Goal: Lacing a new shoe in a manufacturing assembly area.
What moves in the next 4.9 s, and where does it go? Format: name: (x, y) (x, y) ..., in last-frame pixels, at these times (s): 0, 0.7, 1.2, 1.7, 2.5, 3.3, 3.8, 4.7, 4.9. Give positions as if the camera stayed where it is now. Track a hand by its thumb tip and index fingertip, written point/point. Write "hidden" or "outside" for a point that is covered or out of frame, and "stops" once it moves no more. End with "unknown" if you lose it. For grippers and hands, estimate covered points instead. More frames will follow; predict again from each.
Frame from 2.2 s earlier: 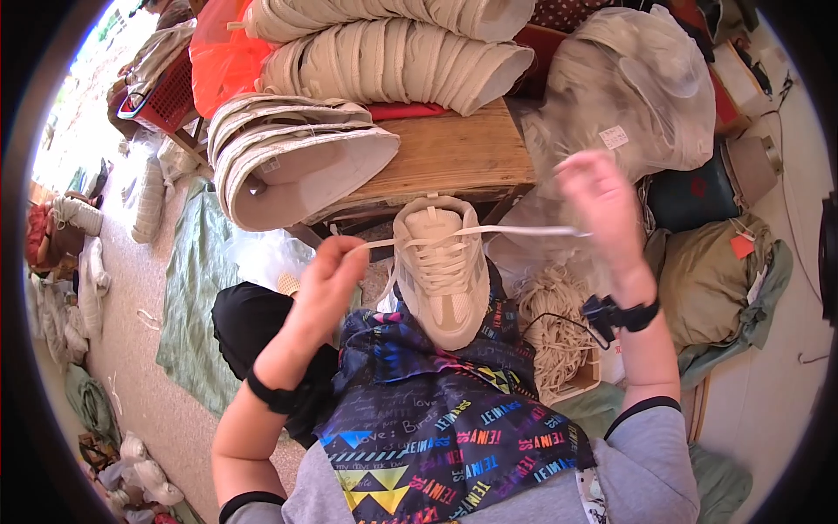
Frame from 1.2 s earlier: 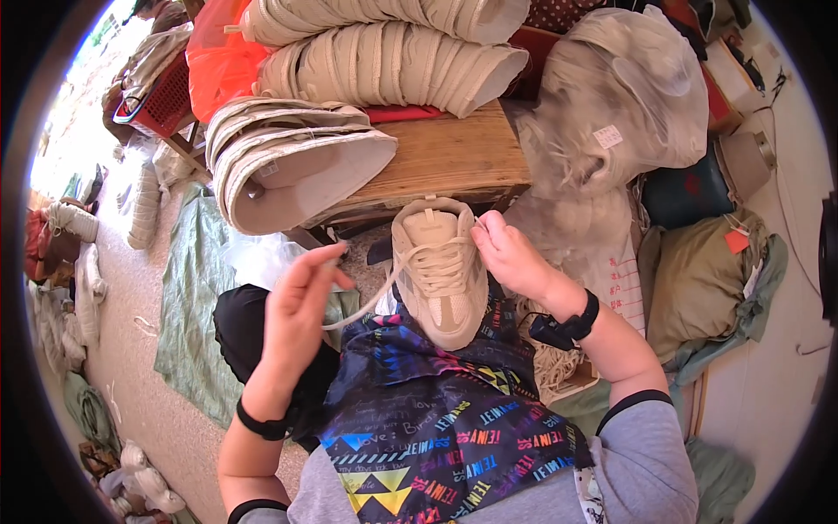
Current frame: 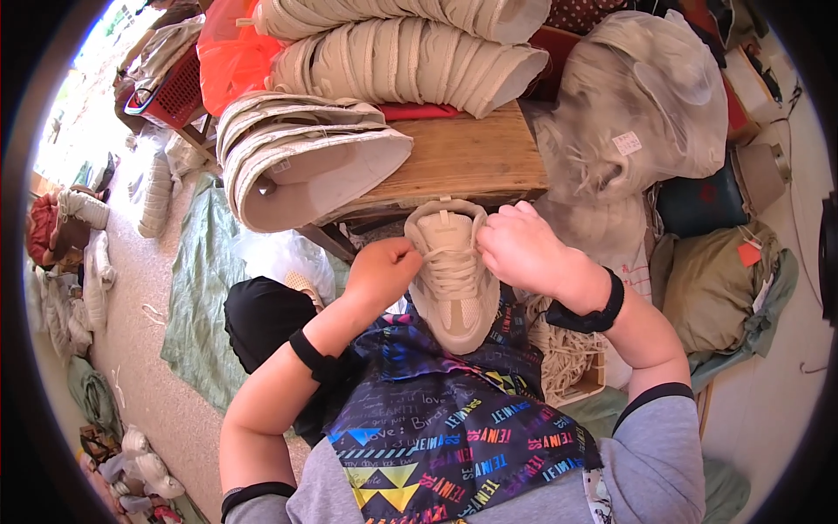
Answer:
flat beige shoelace: (450, 259) (451, 259) (457, 270) (435, 270) (441, 272) (449, 257) stops
left hand: (413, 258)/(406, 270) (421, 253)/(418, 246) (468, 228)/(474, 237) (415, 193)/(415, 194) (395, 190)/(411, 183) (373, 247)/(379, 232) (406, 249)/(404, 245) (413, 248)/(410, 238) (432, 231)/(425, 229)
right hand: (488, 249)/(493, 245) (466, 247)/(473, 243) (467, 199)/(466, 208) (430, 209)/(423, 205) (416, 209)/(402, 215) (494, 218)/(493, 234) (487, 239)/(494, 249) (476, 238)/(478, 231) (461, 228)/(466, 224)

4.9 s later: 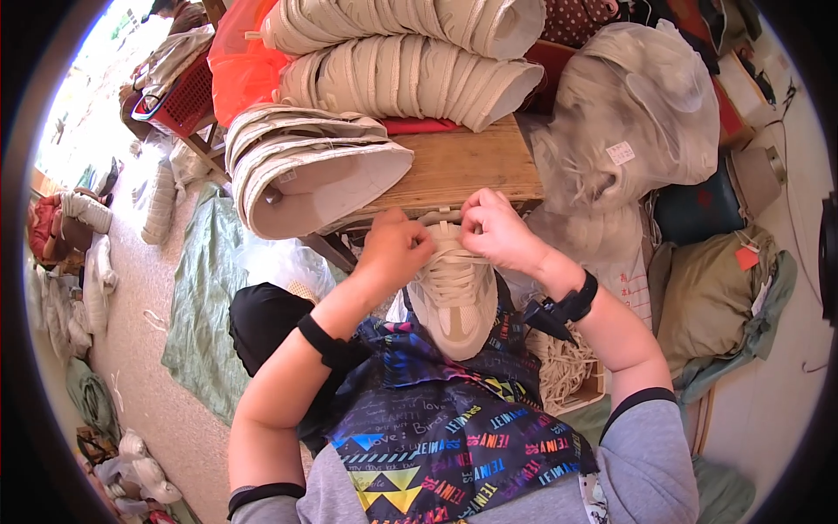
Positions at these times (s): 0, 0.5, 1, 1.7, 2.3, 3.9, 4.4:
beige sneaker upper: hidden hidden hidden hidden (356, 298) (462, 291) (449, 278)
left hand: (432, 241)/(425, 239) (419, 262)/(417, 247) (394, 256)/(391, 245) (417, 296)/(404, 300) (339, 332)/(338, 292) (452, 250)/(438, 207) (438, 257)/(408, 216)
right hand: (460, 238)/(465, 234) (449, 239)/(446, 231) (443, 222)/(440, 220) (468, 197)/(456, 209) (463, 204)/(456, 211) (474, 256)/(486, 208) (554, 288)/(547, 288)

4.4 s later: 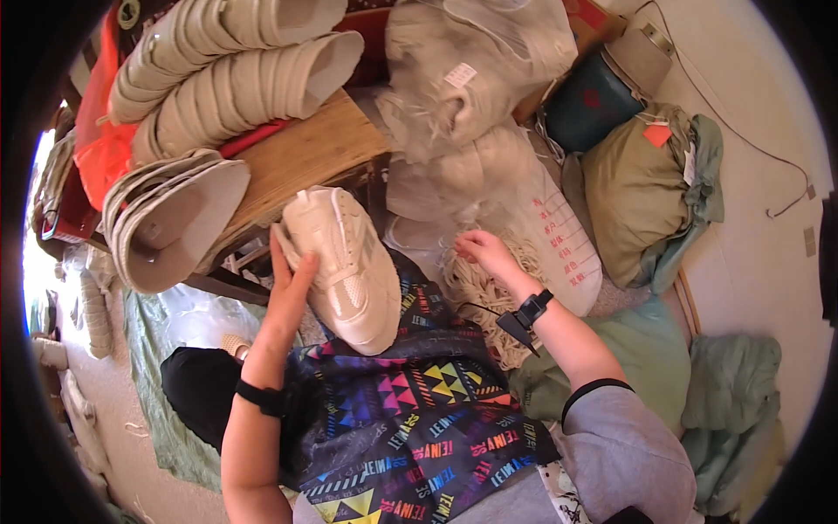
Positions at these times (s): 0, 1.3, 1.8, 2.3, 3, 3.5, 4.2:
flat beige shoelace: hidden (396, 258) (409, 267) (350, 296) (353, 273) (348, 272) (341, 272)
left hand: (311, 252)/(279, 226) (328, 317)/(342, 326) (303, 327)/(320, 337) (349, 303)/(350, 303) (358, 306)/(339, 272) (350, 305)/(328, 260) (319, 286)/(318, 275)
right hand: (460, 239)/(455, 243) (468, 207)/(472, 202) (518, 197)/(517, 191) (361, 289)/(357, 286) (364, 264)/(373, 258) (363, 262)/(373, 253) (356, 262)/(365, 260)

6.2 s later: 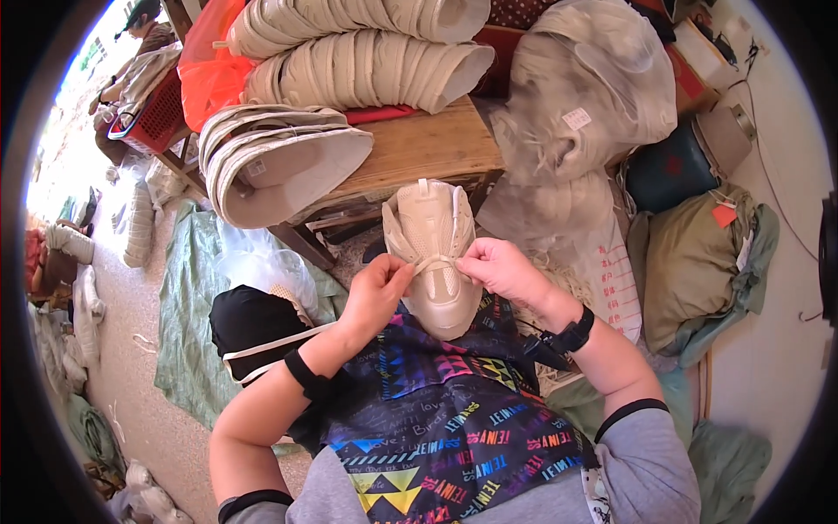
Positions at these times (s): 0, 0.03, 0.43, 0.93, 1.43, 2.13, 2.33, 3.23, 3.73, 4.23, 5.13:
flat beige shoelace: (435, 262) (436, 262) (437, 262) (435, 262) (433, 264) (432, 263) (431, 263) (439, 243) (451, 250) (453, 252) (424, 232)
left hand: (407, 266)/(406, 273) (409, 267)/(408, 275) (414, 265)/(415, 281) (414, 269)/(412, 282) (411, 268)/(412, 247) (418, 277)/(405, 265) (420, 263)/(406, 258) (433, 247)/(433, 238) (441, 251)/(444, 243) (453, 242)/(443, 240) (414, 217)/(419, 200)
right hand: (460, 259)/(465, 266) (458, 260)/(465, 268) (457, 258)/(465, 266) (454, 253)/(453, 237) (465, 267)/(460, 247) (456, 266)/(451, 244) (454, 268)/(451, 243) (466, 266)/(461, 242) (461, 260)/(467, 247) (467, 261)/(470, 241) (436, 222)/(433, 228)

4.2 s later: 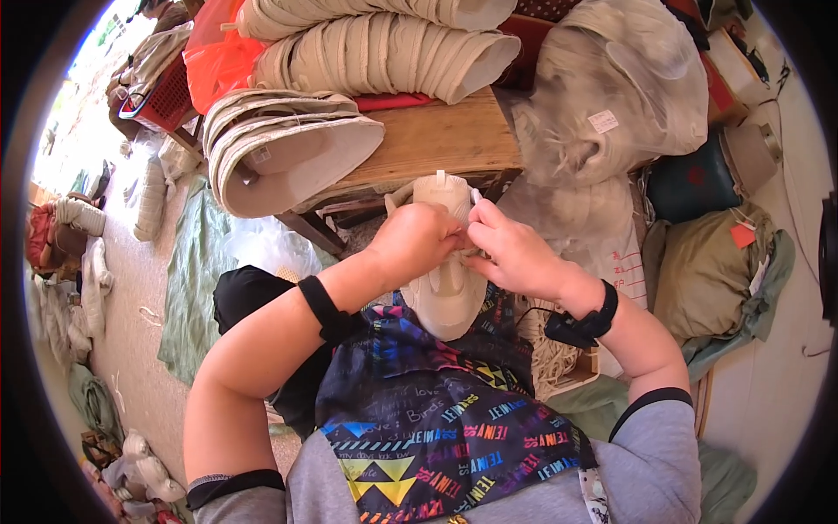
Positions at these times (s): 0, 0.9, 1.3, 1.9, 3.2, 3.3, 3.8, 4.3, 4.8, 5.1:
flat beige shoelace: (461, 253) (431, 231) (427, 229) (512, 141) (484, 273) (486, 271) (425, 225) (411, 218) (421, 236) (424, 238)
left hand: (462, 242)/(452, 239) (421, 214)/(429, 196) (420, 211)/(426, 194) (444, 267)/(461, 276) (480, 283)/(473, 310) (478, 280)/(472, 306) (348, 135)/(396, 163) (338, 208)/(353, 230) (403, 275)/(389, 270) (419, 264)/(420, 273)
right hand: (474, 264)/(479, 243) (444, 222)/(441, 227) (433, 225)/(429, 225) unknown

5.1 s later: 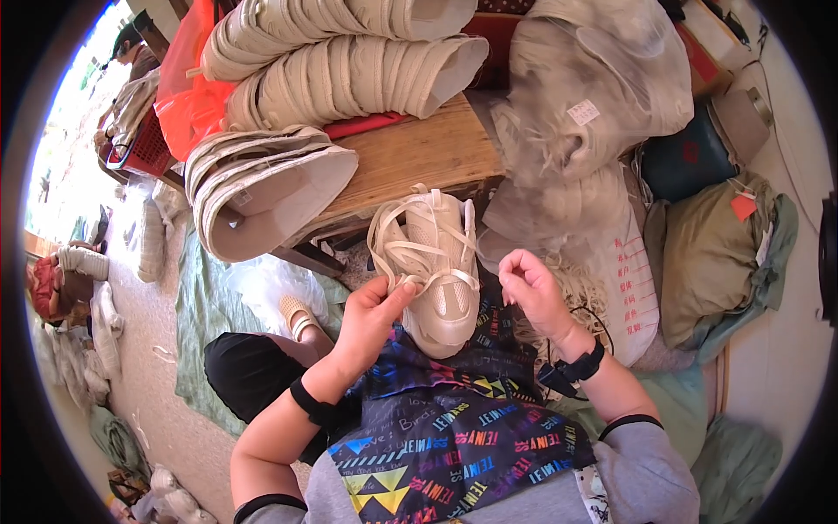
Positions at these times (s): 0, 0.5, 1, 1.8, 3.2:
flat beige shoelace: (412, 259) (433, 272) (416, 256) (422, 213) (344, 207)
left hand: (410, 286)/(413, 294) (397, 279)/(418, 280) (344, 198)/(355, 245) (319, 76)/(360, 138) (143, 235)/(152, 221)
right hand: (499, 280)/(503, 276) (494, 275)/(492, 279) (488, 296)/(484, 294) (434, 283)/(434, 269) (551, 136)/(536, 126)

